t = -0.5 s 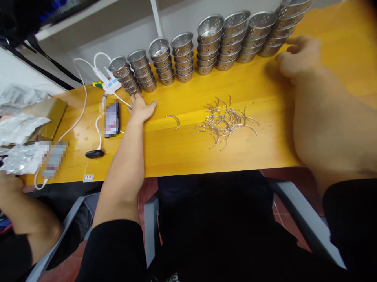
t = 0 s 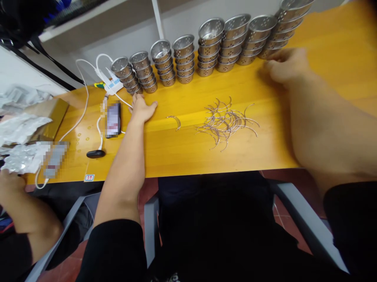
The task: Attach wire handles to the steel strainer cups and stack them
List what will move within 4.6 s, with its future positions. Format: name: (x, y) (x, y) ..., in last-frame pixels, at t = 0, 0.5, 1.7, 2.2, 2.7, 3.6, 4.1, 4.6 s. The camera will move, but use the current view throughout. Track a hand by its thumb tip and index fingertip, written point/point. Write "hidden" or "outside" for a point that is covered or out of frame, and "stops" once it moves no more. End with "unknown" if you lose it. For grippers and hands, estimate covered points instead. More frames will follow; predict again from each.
pile of wire handles: (227, 122) (227, 122) (227, 122) (230, 116) (253, 101) (251, 98) (264, 108) (264, 108)
left hand: (154, 105)/(146, 96) (154, 103)/(146, 98) (172, 105)/(179, 101) (174, 107)/(178, 103) stops
right hand: (266, 65)/(264, 62) (253, 70)/(258, 66) (194, 113)/(186, 107) (191, 139)/(184, 119) (228, 115)/(217, 99) (233, 121)/(222, 116) (241, 108)/(235, 106) (244, 104)/(240, 106)

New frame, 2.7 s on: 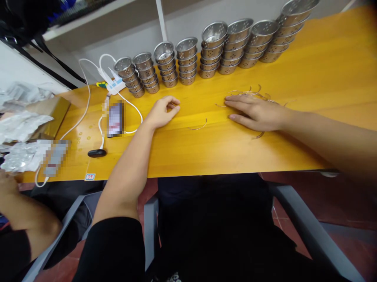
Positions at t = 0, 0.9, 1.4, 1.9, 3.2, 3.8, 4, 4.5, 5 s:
pile of wire handles: (254, 103) (252, 101) (266, 111) stops
steel strainer cup: (123, 66) (123, 66) (123, 66) (120, 65) (189, 101) (188, 101) (185, 101) (189, 101) (189, 103)
curved wire handle: hidden hidden hidden hidden (240, 99) (239, 83) (216, 70) (196, 94) (194, 96)
right hand: (229, 117)/(218, 101) (234, 123)/(223, 117) (242, 111)/(236, 109) (246, 107)/(241, 108) (244, 109)/(246, 105) (241, 90)/(241, 84) (210, 77)/(223, 78) (191, 101)/(193, 99) (194, 101)/(192, 100)

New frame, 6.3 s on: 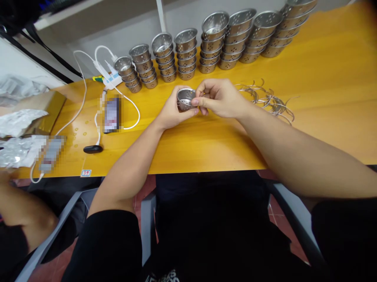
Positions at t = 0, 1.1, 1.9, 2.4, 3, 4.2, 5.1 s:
steel strainer cup: (186, 99) (186, 98) (185, 97) (189, 100) (190, 100) (192, 96) (194, 96)
steel strainer cup: (123, 64) (123, 64) (123, 64) (123, 64) (123, 64) (122, 39) (175, 87)
left hand: (197, 113)/(191, 91) (197, 105)/(188, 87) (195, 110)/(186, 87) (193, 116)/(185, 92) (175, 94)/(169, 80) (166, 75)/(140, 43) (183, 101)/(172, 76)
right hand: (192, 107)/(197, 101) (189, 98)/(191, 94) (186, 111)/(188, 103) (192, 112)/(193, 105) (195, 112)/(192, 89) (195, 105)/(196, 97) (251, 91)/(248, 91)

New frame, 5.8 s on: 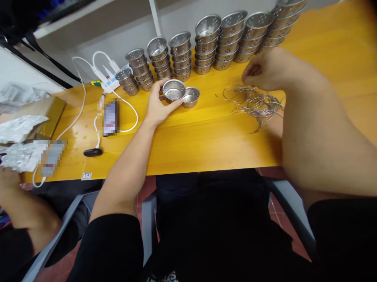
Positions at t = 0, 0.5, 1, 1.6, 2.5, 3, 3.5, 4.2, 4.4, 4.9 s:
steel strainer cup: (174, 91) (172, 91) (173, 92) (186, 97) (190, 98) (183, 97) (183, 97) (181, 94) (181, 94) (182, 89)
curved wire handle: (240, 84) (227, 66) (205, 83) (191, 88) (191, 96) (185, 102) (184, 101) (184, 97) (181, 98) (184, 93)
left hand: (181, 106)/(170, 81) (180, 104)/(169, 81) (183, 101)/(172, 83) (194, 119)/(183, 83) (196, 118)/(188, 83) (193, 111)/(186, 87) (192, 109)/(186, 89) (187, 110)/(180, 82) (187, 110)/(181, 83) (188, 108)/(181, 79)
right hand: (248, 82)/(242, 82) (221, 70)/(230, 69) (194, 82)/(202, 87) (184, 94)/(194, 90) (183, 91)/(193, 88) (185, 108)/(195, 97) (185, 111)/(195, 99) (185, 106)/(185, 100) (183, 112)/(183, 105) (183, 106)/(188, 93)

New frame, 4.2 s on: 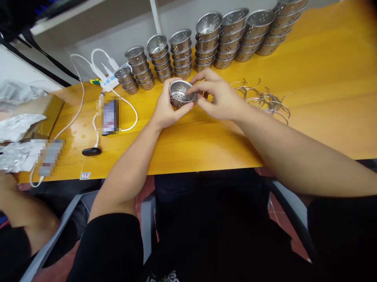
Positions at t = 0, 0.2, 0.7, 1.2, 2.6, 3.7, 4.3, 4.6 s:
steel strainer cup: (181, 93) (181, 93) (182, 88) (190, 86) (189, 90) stops
steel strainer cup: (123, 73) (123, 73) (123, 73) (123, 73) (123, 75) (119, 76) (165, 82) (166, 84)
left hand: (187, 110)/(180, 81) (187, 109)/(181, 82) (188, 107)/(180, 78) (188, 108)/(178, 81) (143, 84)/(130, 77) (128, 71)/(124, 86) (178, 91)/(157, 61) (175, 93)/(158, 64)
right hand: (185, 105)/(185, 99) (183, 111)/(182, 104) (183, 105)/(188, 92) (189, 96)/(194, 91) (193, 96)/(194, 81) (191, 98)/(192, 85) (237, 81)/(243, 68) (242, 97)/(242, 93)

